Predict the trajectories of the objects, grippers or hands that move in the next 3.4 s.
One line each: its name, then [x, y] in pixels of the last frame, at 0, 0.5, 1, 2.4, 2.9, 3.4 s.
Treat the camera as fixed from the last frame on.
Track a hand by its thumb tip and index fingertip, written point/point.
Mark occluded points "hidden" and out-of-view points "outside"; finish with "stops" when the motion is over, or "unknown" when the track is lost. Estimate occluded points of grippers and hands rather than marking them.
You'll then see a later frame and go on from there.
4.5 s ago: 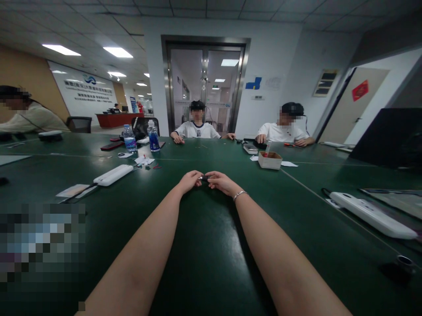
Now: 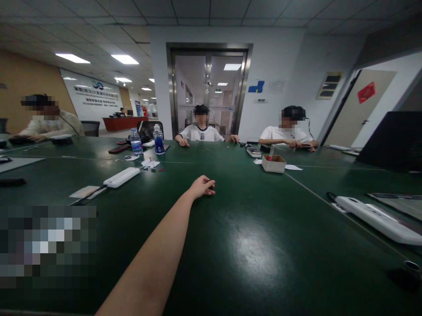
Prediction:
left hand: [215, 181]/[211, 182] [215, 182]/[210, 182] [211, 180]/[209, 179] [209, 174]/[207, 181] stops

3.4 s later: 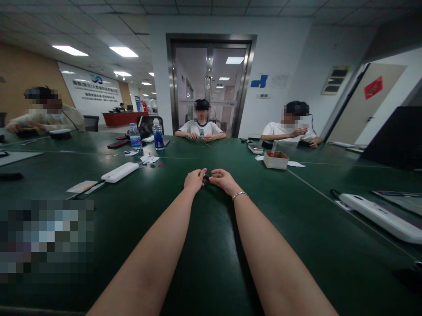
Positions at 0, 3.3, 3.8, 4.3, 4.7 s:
small black cylindrical connector with metal end: hidden [363, 238] [254, 190] [212, 178] [210, 178]
right hand: [209, 179]/[212, 173] [331, 231]/[329, 232] [245, 191]/[248, 197] [206, 179]/[209, 182] [205, 181]/[207, 180]

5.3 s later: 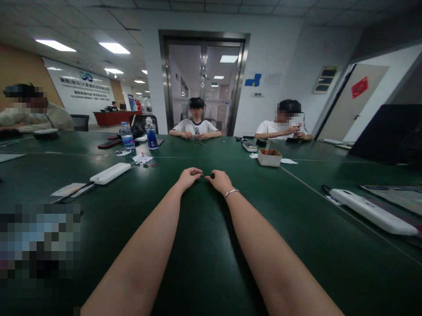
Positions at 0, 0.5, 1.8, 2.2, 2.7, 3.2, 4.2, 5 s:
small black cylindrical connector with metal end: [212, 176] [208, 174] [205, 173] stops
right hand: [206, 179]/[210, 180] [206, 180]/[208, 175] [208, 176]/[207, 170] stops

